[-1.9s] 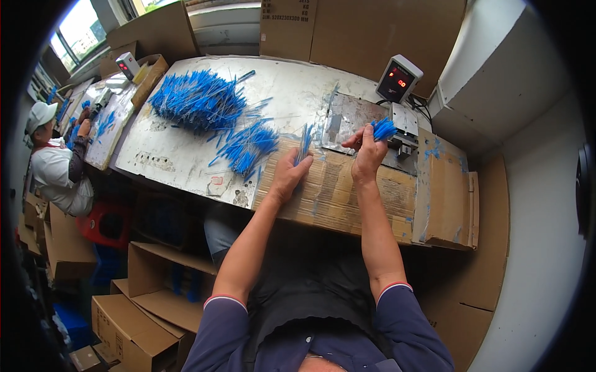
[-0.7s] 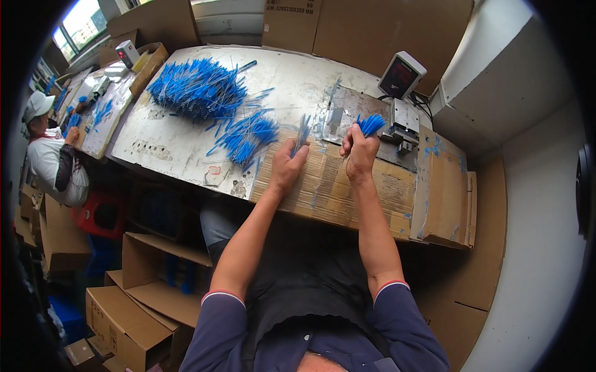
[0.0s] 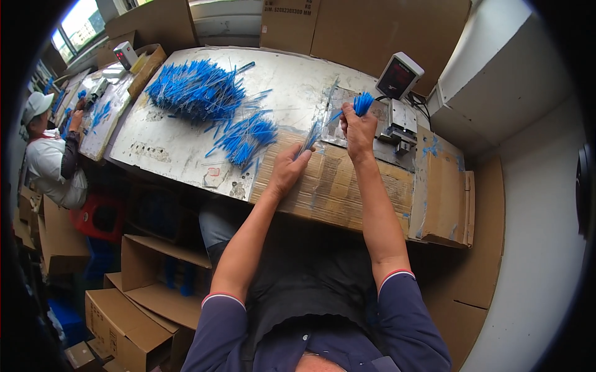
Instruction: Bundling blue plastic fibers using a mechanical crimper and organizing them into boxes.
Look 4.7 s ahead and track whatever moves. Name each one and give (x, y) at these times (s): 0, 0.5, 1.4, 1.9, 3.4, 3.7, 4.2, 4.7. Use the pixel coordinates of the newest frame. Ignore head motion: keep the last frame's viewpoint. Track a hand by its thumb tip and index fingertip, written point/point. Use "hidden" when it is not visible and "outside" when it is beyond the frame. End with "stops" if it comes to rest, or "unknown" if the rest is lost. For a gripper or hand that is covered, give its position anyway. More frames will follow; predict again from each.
thick bundle of blue-tipped fibers: (361, 107) (376, 137) (370, 129) (336, 117) (365, 104) (383, 112) (329, 134) (332, 134)
thin bunch of blue-tipped fibers: (309, 139) (305, 139) (296, 138) (309, 146) (308, 139) (300, 140) (302, 146) (297, 140)
right hand: (343, 106)/(341, 110) (365, 125)/(359, 126) (355, 116)/(351, 118) (320, 121)/(322, 123) (351, 99)/(350, 101) (368, 107)/(365, 108) (313, 134)/(317, 130) (320, 133)/(319, 130)

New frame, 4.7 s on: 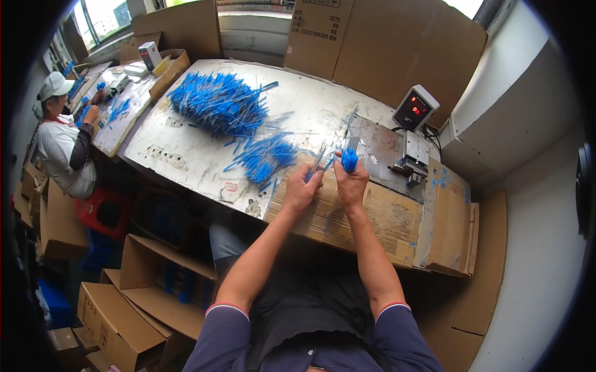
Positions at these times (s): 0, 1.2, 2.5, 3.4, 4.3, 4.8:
thick bundle of blue-tipped fibers: (349, 162) (351, 153) (360, 179) (326, 188) (346, 176) (347, 177)
thin bunch of blue-tipped fibers: (315, 165) (316, 165) (301, 176) hidden hidden hidden
left hand: (322, 172)/(323, 172) (319, 171)/(321, 176) (305, 163)/(309, 166) (322, 173)/(317, 179) (341, 145)/(341, 142) (331, 160)/(336, 152)
right hand: (338, 160)/(338, 158) (336, 154)/(336, 154) (347, 172)/(345, 172) (321, 190)/(321, 178) (337, 182)/(336, 176) (339, 182)/(336, 177)

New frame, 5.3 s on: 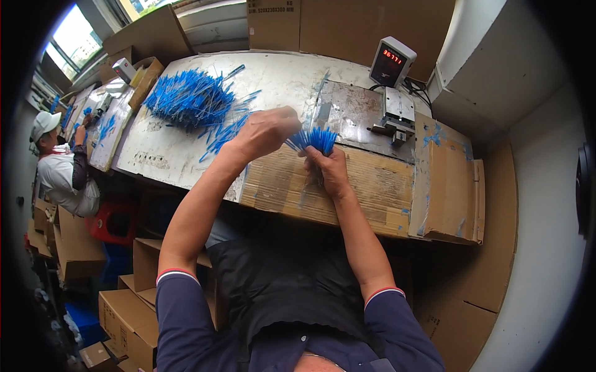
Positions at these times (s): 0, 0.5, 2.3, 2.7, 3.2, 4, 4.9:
left hand: (291, 128)/(293, 128) (253, 127)/(255, 126) (294, 151)/(288, 137) (305, 139)/(309, 125) (308, 136)/(314, 132) (312, 140)/(317, 127) (319, 142)/(316, 125)
right hand: (308, 150)/(306, 148) (315, 148)/(316, 141) (316, 153)/(318, 147) (315, 151)/(314, 146) (320, 149)/(318, 135) (323, 151)/(321, 135) (319, 152)/(314, 143)

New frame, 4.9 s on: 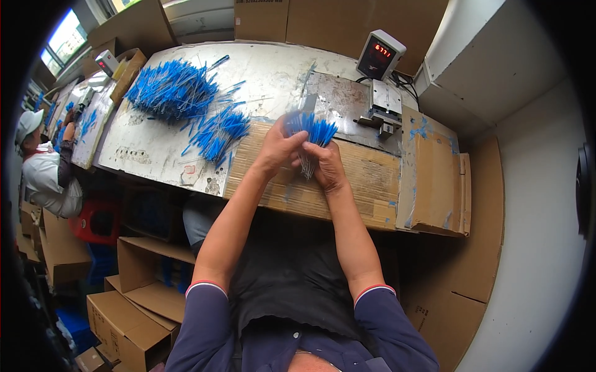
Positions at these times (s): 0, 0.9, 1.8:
left hand: (305, 134)/(301, 117) (299, 115)/(298, 110) (209, 166)/(214, 168)

